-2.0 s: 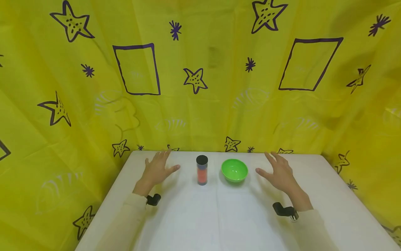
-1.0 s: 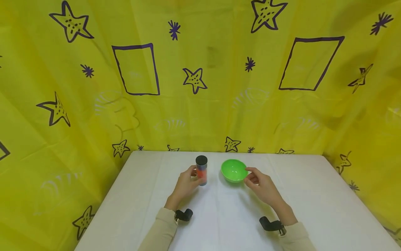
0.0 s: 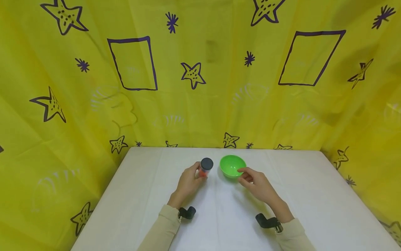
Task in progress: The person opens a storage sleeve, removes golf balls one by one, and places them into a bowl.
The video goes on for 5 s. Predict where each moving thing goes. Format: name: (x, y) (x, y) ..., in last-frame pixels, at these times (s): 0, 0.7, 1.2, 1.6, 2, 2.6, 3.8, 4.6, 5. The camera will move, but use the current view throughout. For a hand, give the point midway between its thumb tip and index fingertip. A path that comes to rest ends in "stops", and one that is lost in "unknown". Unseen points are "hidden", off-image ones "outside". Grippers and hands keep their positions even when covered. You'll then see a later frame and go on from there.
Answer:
clear plastic tube: (204, 170) (209, 173) (212, 178) (213, 180) (212, 182) (211, 183) (206, 181) stops
black round cap: (207, 164) (218, 172) (225, 178) (227, 180) (227, 182) (227, 185) (228, 192) stops
blue golf ball: (205, 169) (212, 173) (217, 178) (219, 180) (220, 182) (220, 184) (215, 181) stops
orange golf ball: (203, 174) (205, 174) (208, 179) (209, 180) (209, 181) (208, 182) (204, 180) stops
left hand: (208, 173) (210, 176) (212, 181) (213, 182) (214, 184) (213, 185) (208, 183) stops
right hand: (241, 176) (234, 178) (228, 180) (228, 183) (229, 186) (229, 188) (232, 194) stops

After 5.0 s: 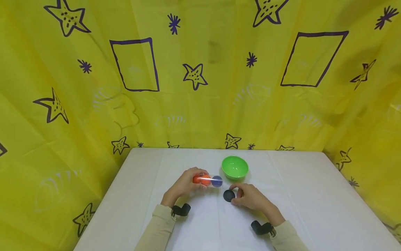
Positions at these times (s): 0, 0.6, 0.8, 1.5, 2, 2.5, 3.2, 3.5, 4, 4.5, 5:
blue golf ball: (217, 181) (219, 182) (220, 183) (226, 186) (228, 186) (229, 186) (232, 184) (233, 182) (235, 177) (239, 172) (241, 166)
orange golf ball: (206, 180) (208, 180) (209, 180) (215, 183) (216, 182) stops
orange golf ball: (197, 179) (199, 179) (200, 179) (204, 180) (205, 180) (206, 180) (208, 179) (207, 179) (204, 178) (201, 178) (200, 178)
right hand: (234, 197) (233, 190) (234, 189) (232, 189) (233, 188) (233, 188) (235, 187) (236, 186) (239, 179) (242, 174) (244, 167)

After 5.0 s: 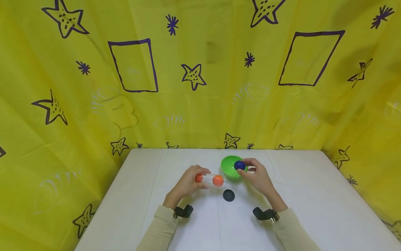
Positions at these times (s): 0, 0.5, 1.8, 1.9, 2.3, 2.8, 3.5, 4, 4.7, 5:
blue golf ball: (240, 166) (238, 163) (230, 171) stops
orange golf ball: (218, 181) (218, 181) (218, 181) (217, 180) (217, 180) (219, 181) (228, 182) (230, 181) (233, 179) (237, 177)
orange golf ball: (199, 178) (199, 178) (199, 178) (199, 178) (199, 178) (201, 178) (216, 180) stops
right hand: (243, 166) (241, 163) (242, 165) (243, 165) (245, 169) (232, 184) (231, 185) (232, 185) (236, 182) (239, 179)

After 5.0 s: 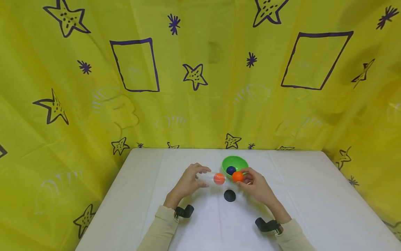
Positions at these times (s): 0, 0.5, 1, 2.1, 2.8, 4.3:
orange golf ball: (238, 177) (242, 169) (245, 163) (241, 162) (238, 167) (238, 167)
orange golf ball: (219, 178) (219, 178) (217, 178) (199, 176) (199, 176) (212, 178)
right hand: (240, 179) (245, 171) (248, 163) (244, 163) (245, 163) (232, 184)

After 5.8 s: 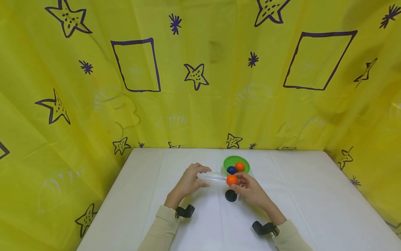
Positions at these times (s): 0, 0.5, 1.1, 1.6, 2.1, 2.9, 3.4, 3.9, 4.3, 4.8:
orange golf ball: (232, 181) (235, 178) (241, 174) (245, 172) (249, 167) (245, 166) (244, 168) (239, 172) stops
right hand: (234, 183) (239, 180) (244, 176) (248, 173) (251, 168) (248, 166) (246, 169) (248, 168) (250, 169) (249, 174)

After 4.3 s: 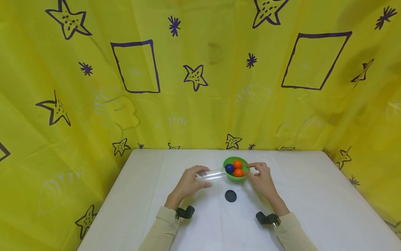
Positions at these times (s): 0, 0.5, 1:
right hand: (249, 170) (248, 174) (241, 184)

